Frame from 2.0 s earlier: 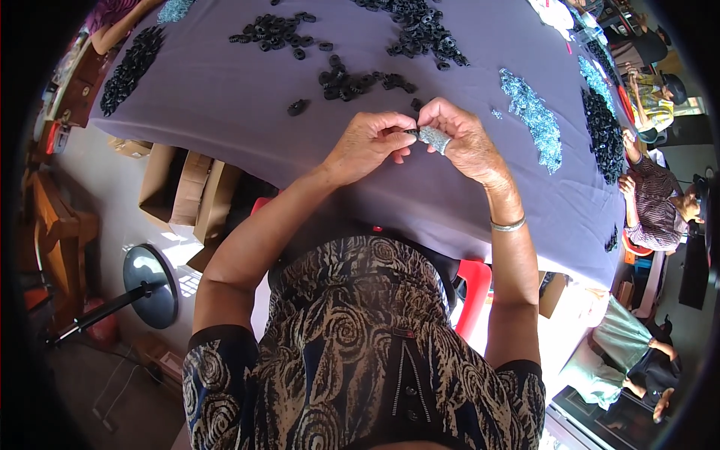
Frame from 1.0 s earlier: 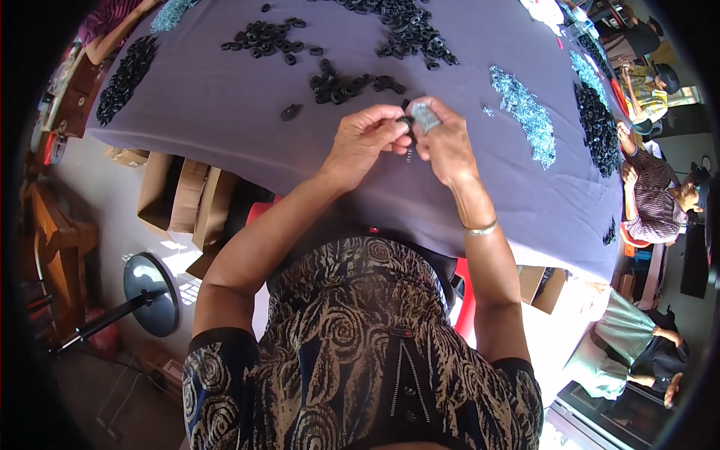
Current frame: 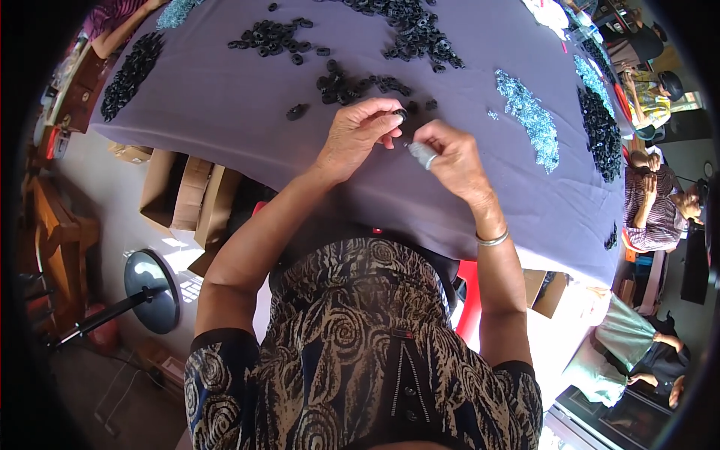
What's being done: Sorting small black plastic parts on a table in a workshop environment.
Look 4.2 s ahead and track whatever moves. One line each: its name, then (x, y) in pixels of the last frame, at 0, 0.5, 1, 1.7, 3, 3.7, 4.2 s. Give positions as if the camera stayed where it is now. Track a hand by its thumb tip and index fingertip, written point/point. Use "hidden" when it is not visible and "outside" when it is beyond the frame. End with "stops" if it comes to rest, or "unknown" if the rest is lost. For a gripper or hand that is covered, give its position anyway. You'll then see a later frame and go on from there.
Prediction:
black oval plastic part: (399, 114) (412, 129) (404, 118) (387, 101) (410, 127) (410, 131) (406, 132)
left hand: (396, 118)/(403, 109) (409, 133)/(417, 126) (400, 122)/(408, 117) (385, 106)/(392, 97) (407, 131)/(414, 122) (410, 138)/(414, 131) (409, 139)/(414, 133)
right hand: (417, 148)/(419, 144) (428, 132)/(427, 130) (432, 119)/(427, 112) (443, 123)/(440, 115) (427, 129)/(421, 122) (422, 130)/(420, 127) (424, 132)/(420, 127)

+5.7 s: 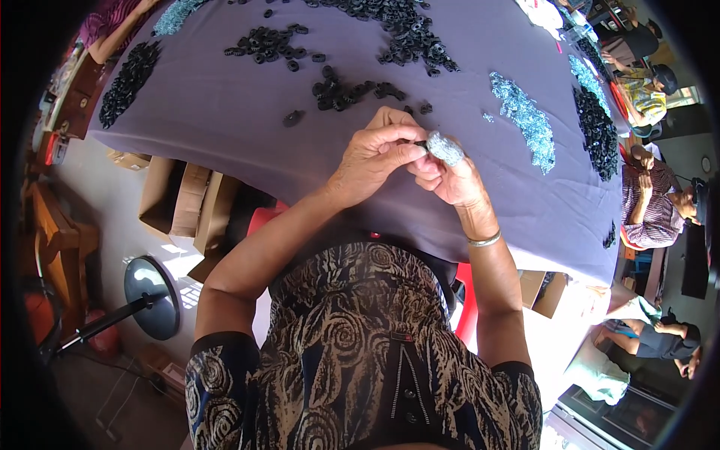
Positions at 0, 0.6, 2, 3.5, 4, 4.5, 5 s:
black oval plastic part: (421, 144) (380, 107) hidden (276, 107) stops
left hand: (419, 152)/(427, 139) (377, 117)/(382, 103) (308, 109)/(305, 97) (398, 129)/(397, 111) (388, 129)/(395, 121) (389, 132)/(396, 126) (389, 132)/(396, 127)
right hand: (438, 141)/(427, 159) (449, 131)/(445, 146) (419, 114)/(413, 104) (407, 128)/(404, 119) (463, 123)/(458, 113) (433, 155)/(426, 143) (435, 152)/(431, 139)

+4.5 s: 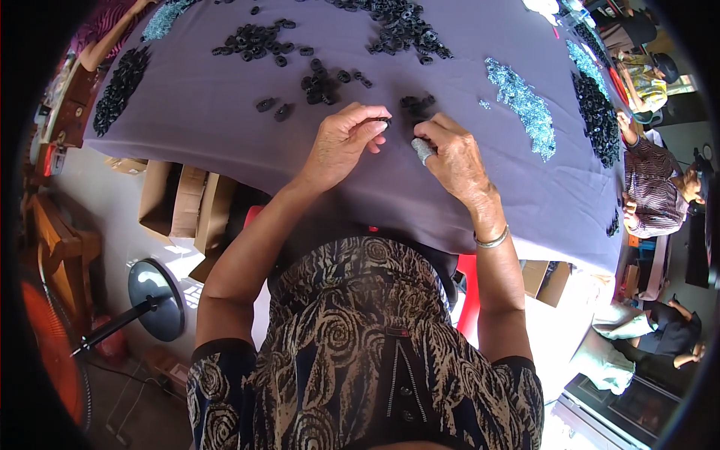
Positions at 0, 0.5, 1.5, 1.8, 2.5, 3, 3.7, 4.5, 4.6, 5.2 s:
right hand: (429, 146)/(421, 133) (430, 143)/(426, 129) (496, 88)/(491, 79) (502, 94)/(498, 85) (476, 117)/(477, 113) (463, 114)/(465, 114) (408, 124)/(406, 124) (438, 143)/(435, 132) (433, 144)/(427, 130) (429, 142)/(426, 131)

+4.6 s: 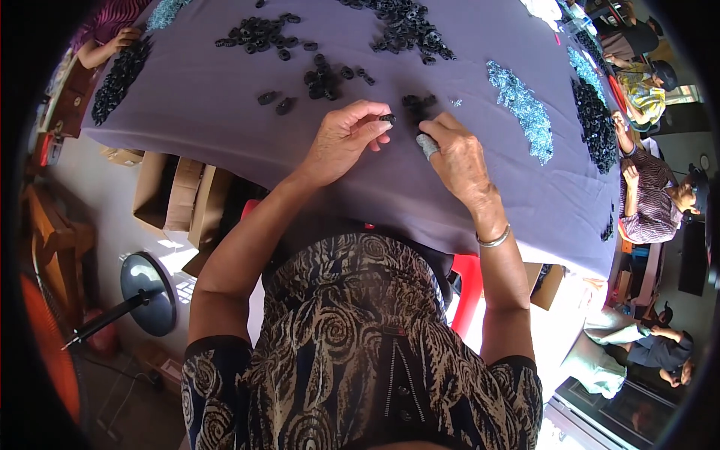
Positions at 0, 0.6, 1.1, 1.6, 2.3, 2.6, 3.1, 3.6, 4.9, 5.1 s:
black oval plastic part: (387, 118) (387, 120) (386, 117) (386, 114) (384, 118) (383, 115) (380, 115) (382, 117) (407, 127) (373, 99)
left hand: (385, 124)/(393, 115) (386, 125)/(392, 117) (384, 121)/(391, 112) (383, 120)/(389, 108) (386, 124)/(391, 118) (384, 121)/(391, 113) (381, 121)/(389, 113) (382, 122)/(389, 112) (405, 134)/(409, 122) (373, 106)/(373, 95)
right hand: (432, 143)/(427, 129) (428, 141)/(425, 130) (411, 116)/(407, 110) (403, 109)/(397, 105) (407, 121)/(395, 115) (411, 123)/(393, 115) (402, 121)/(390, 116) (404, 119)/(399, 114) (418, 118)/(406, 138) (431, 108)/(416, 133)

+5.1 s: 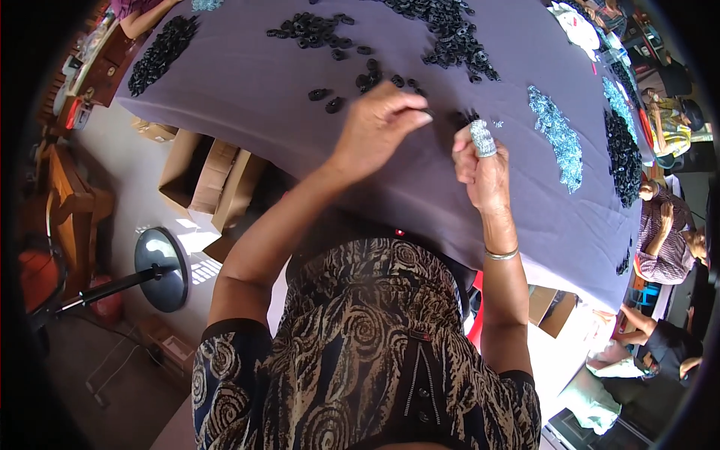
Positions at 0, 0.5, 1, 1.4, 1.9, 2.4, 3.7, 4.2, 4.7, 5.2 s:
left hand: (423, 118)/(425, 107) (329, 85)/(330, 82) (355, 96)/(351, 72) (363, 93)/(358, 74) (396, 80)/(395, 63) (410, 111)/(420, 99) (435, 127)/(442, 114) (433, 123)/(438, 117) (432, 130)/(438, 128) (430, 123)/(437, 123)
right hand: (477, 127)/(460, 149) (491, 134)/(493, 147) (509, 143)/(507, 134) (504, 138)/(502, 136) (492, 133)/(493, 127) (468, 148)/(467, 138) (471, 154)/(470, 144) (477, 144)/(481, 143) (522, 140)/(522, 132) (510, 129)/(507, 114)

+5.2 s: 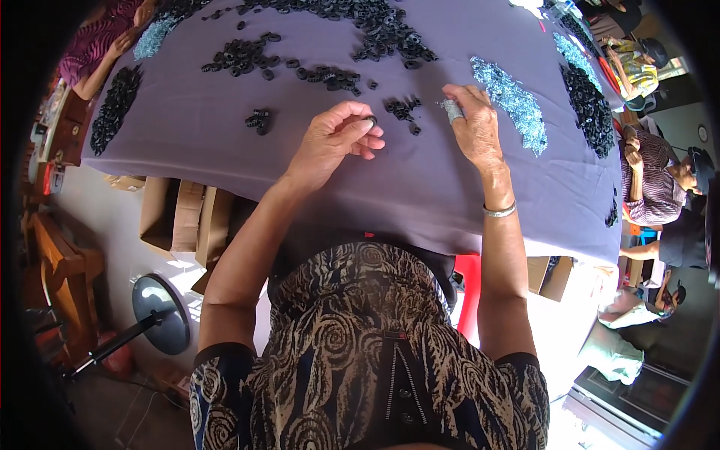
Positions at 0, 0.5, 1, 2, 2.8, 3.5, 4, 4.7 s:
right hand: (457, 106)/(449, 91) (448, 93)/(444, 89) (452, 106)/(450, 100) (424, 107)/(425, 102) (386, 115)/(388, 109) (450, 116)/(444, 106) (425, 135)/(424, 126) (395, 115)/(392, 109)

